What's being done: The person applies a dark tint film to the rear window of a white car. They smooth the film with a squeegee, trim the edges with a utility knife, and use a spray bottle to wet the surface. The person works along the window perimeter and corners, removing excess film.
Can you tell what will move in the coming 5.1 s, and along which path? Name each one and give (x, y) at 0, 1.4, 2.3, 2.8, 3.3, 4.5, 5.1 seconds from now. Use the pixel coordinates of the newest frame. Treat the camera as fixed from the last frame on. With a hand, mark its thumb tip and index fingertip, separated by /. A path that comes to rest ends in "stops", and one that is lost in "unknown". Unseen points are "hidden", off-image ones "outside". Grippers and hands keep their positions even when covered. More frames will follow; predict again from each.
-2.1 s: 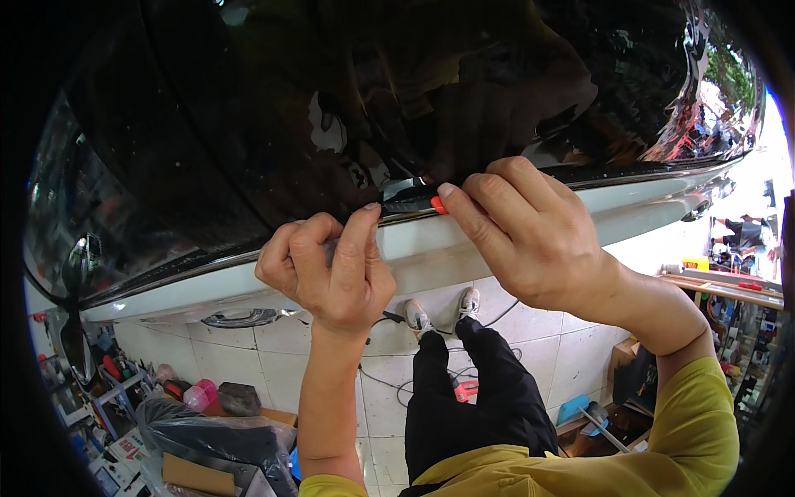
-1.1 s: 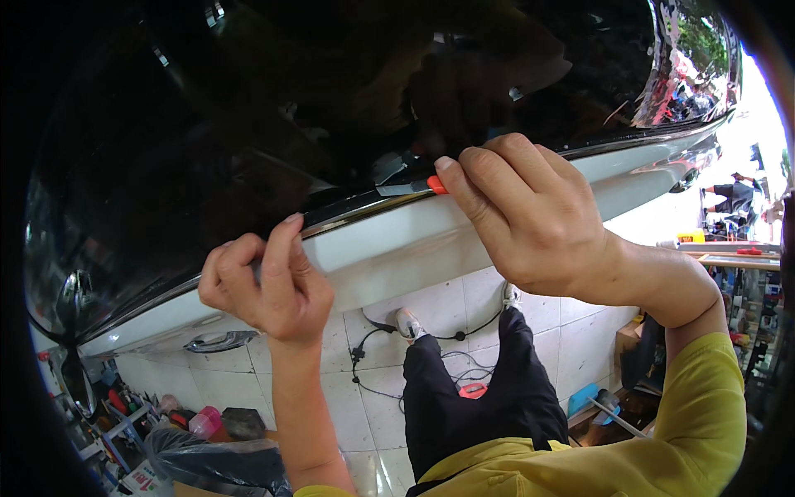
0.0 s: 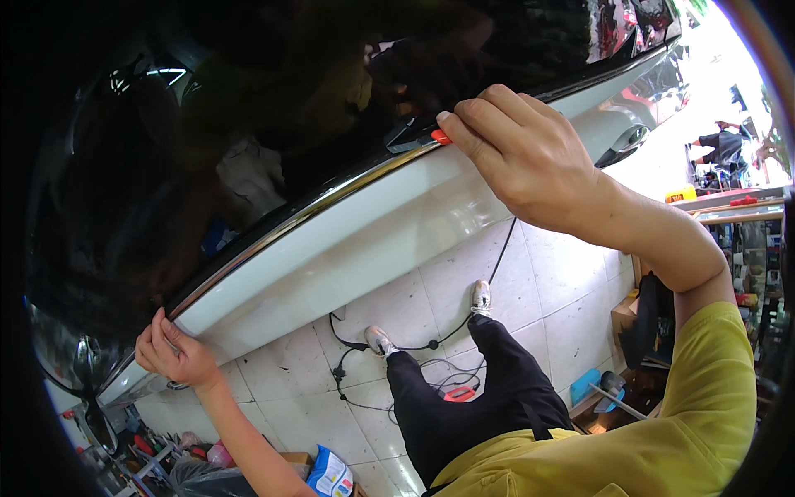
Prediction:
orange utility knife: (441, 135) (455, 309) (235, 414) (264, 449) (397, 365) hidden (77, 333)
large dark tint film sheet: (360, 75) (282, 54) (118, 260) (195, 151) (113, 36) (136, 35) (143, 89)
left hand: (161, 317)/(157, 308) (169, 303)/(176, 313) (165, 413)/(168, 415) (169, 379)/(177, 387) (158, 261)/(85, 233) (118, 185)/(64, 197) (165, 276)/(136, 294)
right hand: (482, 152)/(452, 114) (461, 314)/(447, 303) (191, 419)/(193, 404) (257, 447)/(253, 438) (384, 380)/(395, 368) unknown

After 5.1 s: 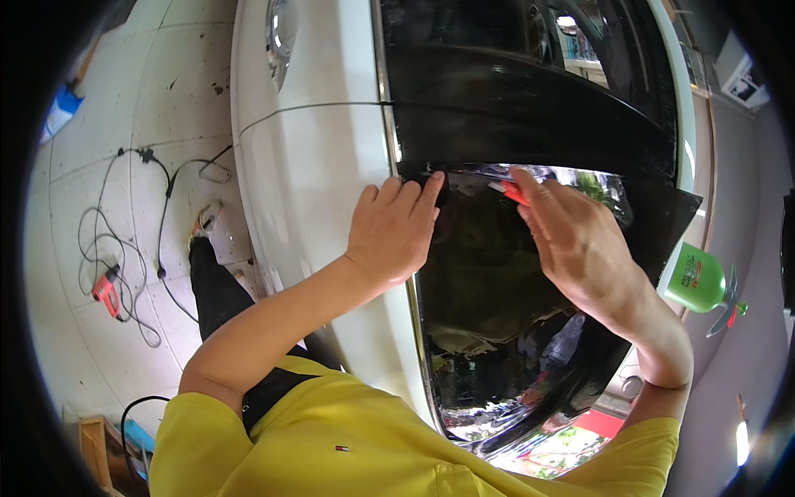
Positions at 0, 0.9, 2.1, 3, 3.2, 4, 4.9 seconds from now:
orange utility knife: (514, 193) (453, 177) (475, 186) (581, 213) (604, 219) (647, 230) (664, 237)
narrow dark tint film strip: hidden hidden hidden (566, 209) (570, 215) (570, 201) (590, 191)
left hand: (429, 215)/(440, 174) (406, 211)/(412, 177) (405, 217)/(411, 180) (466, 183)/(470, 175) (466, 182)/(468, 176) (571, 187)/(577, 180) (616, 203)/(624, 180)
right hand: (526, 212)/(521, 175) (477, 192)/(473, 175) (496, 200)/(506, 189) (599, 232)/(605, 215) (624, 242)/(627, 220) (658, 249)/(666, 235) (672, 267)/(681, 245)

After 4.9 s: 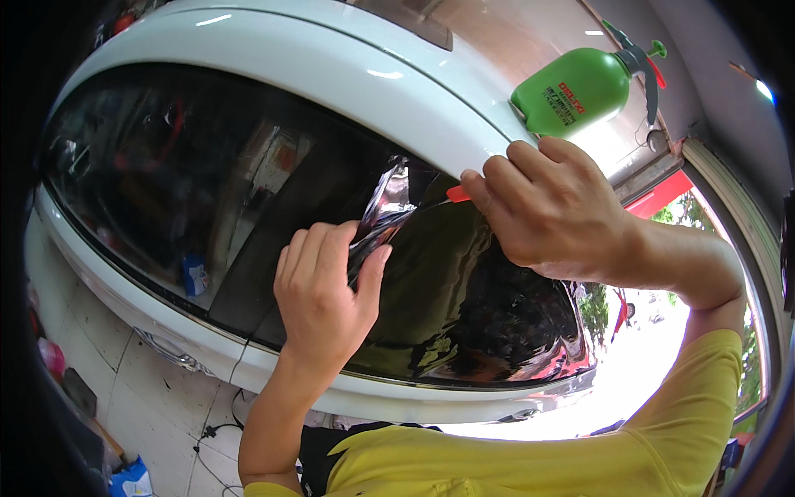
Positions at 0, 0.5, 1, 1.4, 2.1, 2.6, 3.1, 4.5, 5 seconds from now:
orange utility knife: (457, 194) (461, 193) (506, 150) (545, 177) (441, 184) (302, 399) (289, 389) (301, 412) (297, 406)
narrow dark tint film strip: (373, 230) (395, 209) (390, 223) (329, 288) (306, 373) (235, 330) (240, 399) (259, 383) (258, 378)
left hand: (378, 249)/(356, 234) (395, 232)/(374, 243) (389, 247)/(372, 257) (353, 211)/(336, 216) (324, 385)/(324, 357) (198, 243)/(206, 231) (193, 315)/(212, 339) (279, 351)/(278, 344) (281, 352)/(278, 346)
right hand: (503, 196)/(484, 172) (504, 198)/(497, 176) (538, 168)/(564, 176) (534, 197)/(542, 182) (453, 204)/(468, 173) (289, 382)/(276, 390) (272, 371)/(262, 375) (282, 413)/(277, 407) (281, 408)/(281, 389)

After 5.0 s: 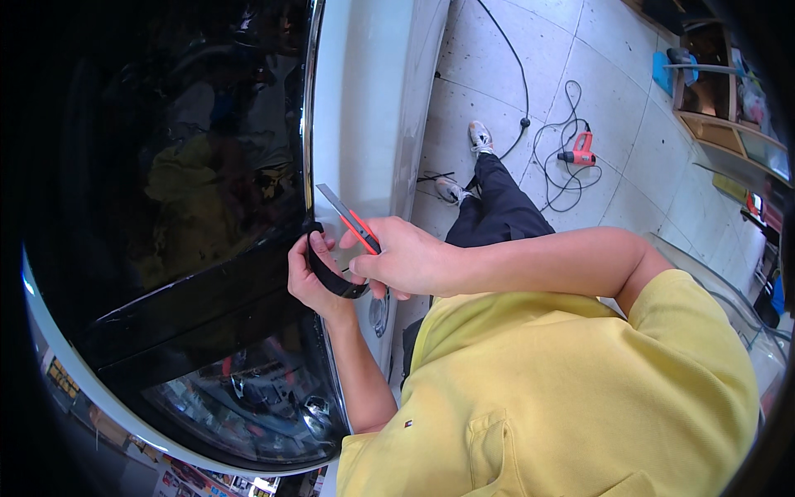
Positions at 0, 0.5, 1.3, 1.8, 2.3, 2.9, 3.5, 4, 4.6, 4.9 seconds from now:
orange utility knife: (360, 230) (349, 231) (338, 237) (333, 235) (327, 237) (327, 235) (390, 246) (341, 76) hidden (48, 305)
narrow dark tint film strip: (335, 281) (337, 266) (335, 260) (334, 261) (332, 263) (333, 262) (375, 289) (395, 282) (424, 271) (441, 265)
left hand: (314, 234)/(312, 233) (312, 238)/(316, 236) (313, 240)/(314, 240) (312, 241)/(312, 239) (313, 245)/(310, 241) (314, 246)/(311, 241) (354, 284)/(352, 282) (288, 226)/(239, 216) (88, 205)/(68, 285) (201, 139)/(160, 203)
right hand: (353, 271)/(345, 249) (363, 249)/(352, 222) (371, 251)/(360, 233) (367, 251)/(357, 231) (367, 254)/(342, 225) (366, 252)/(345, 226) (418, 257)/(408, 244) (354, 94)/(342, 88) unknown

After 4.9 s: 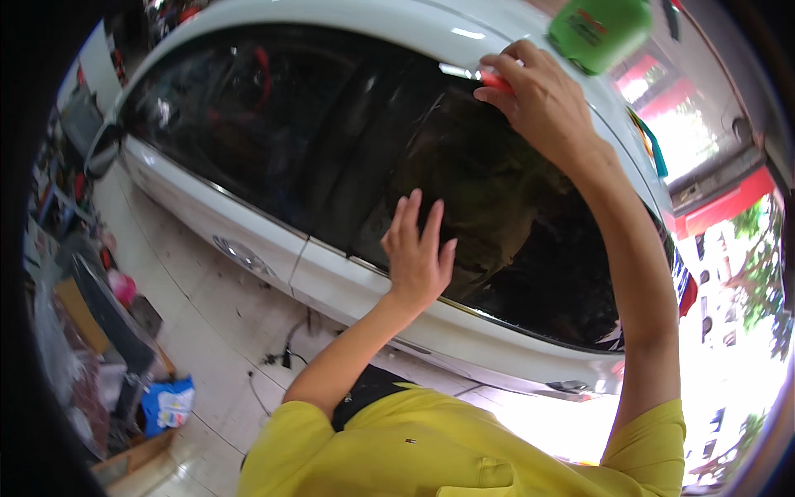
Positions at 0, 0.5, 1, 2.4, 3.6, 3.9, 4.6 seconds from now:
orange utility knife: (493, 82) (489, 75) (486, 101) (538, 193) (527, 80) (517, 92) (523, 88)
large dark tint film sheet: (509, 211) (509, 211) (509, 211) (504, 237) (524, 221) stops
left hand: (449, 241)/(438, 201) (391, 267)/(369, 237) (383, 253)/(367, 229) (392, 231)/(375, 214) (372, 254)/(362, 254) (364, 243)/(355, 248) (368, 245)/(357, 248)
right hand: (490, 89)/(498, 68) (476, 84)/(484, 58) (489, 100)/(476, 60) (531, 169)/(512, 147) (485, 90)/(483, 81) stops

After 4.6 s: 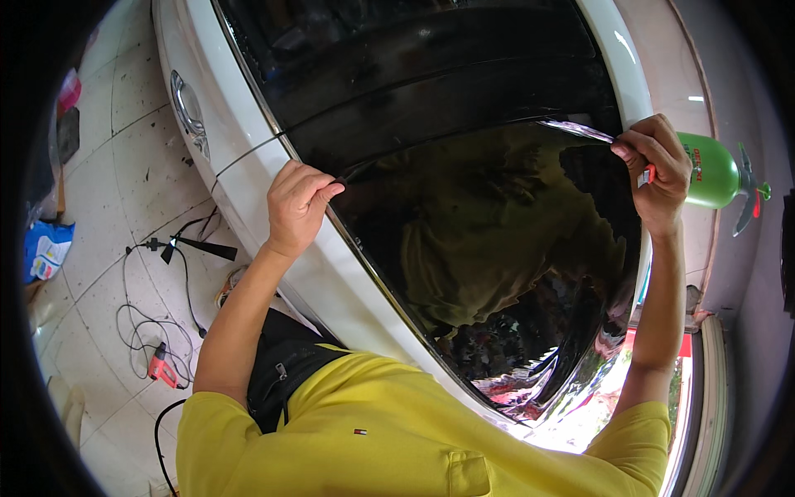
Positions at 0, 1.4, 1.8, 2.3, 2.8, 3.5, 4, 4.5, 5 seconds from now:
orange utility knife: (648, 175) (644, 177) (639, 173) (539, 383) (451, 444) (596, 387) (547, 482) (572, 451) (515, 409)
large dark tint film sheet: (503, 255) (495, 255) (488, 249) (498, 286) (498, 286) (514, 296) (480, 295) (527, 310) (525, 275)
left hand: (344, 188)/(329, 183) (344, 185)/(330, 183) (338, 185)/(327, 180) (379, 248)/(385, 250) (501, 402)/(509, 405) (505, 404)/(512, 405) (497, 399)/(503, 397) (511, 403)/(511, 408) (521, 402)/(516, 409)
right hand: (609, 142)/(620, 138) (608, 145)/(620, 138) (605, 137)/(626, 123) (541, 366)/(538, 361) (453, 441)/(450, 435) (592, 389)/(588, 383) (554, 467)/(556, 464) (575, 444)/(572, 445) (516, 407)/(512, 405)

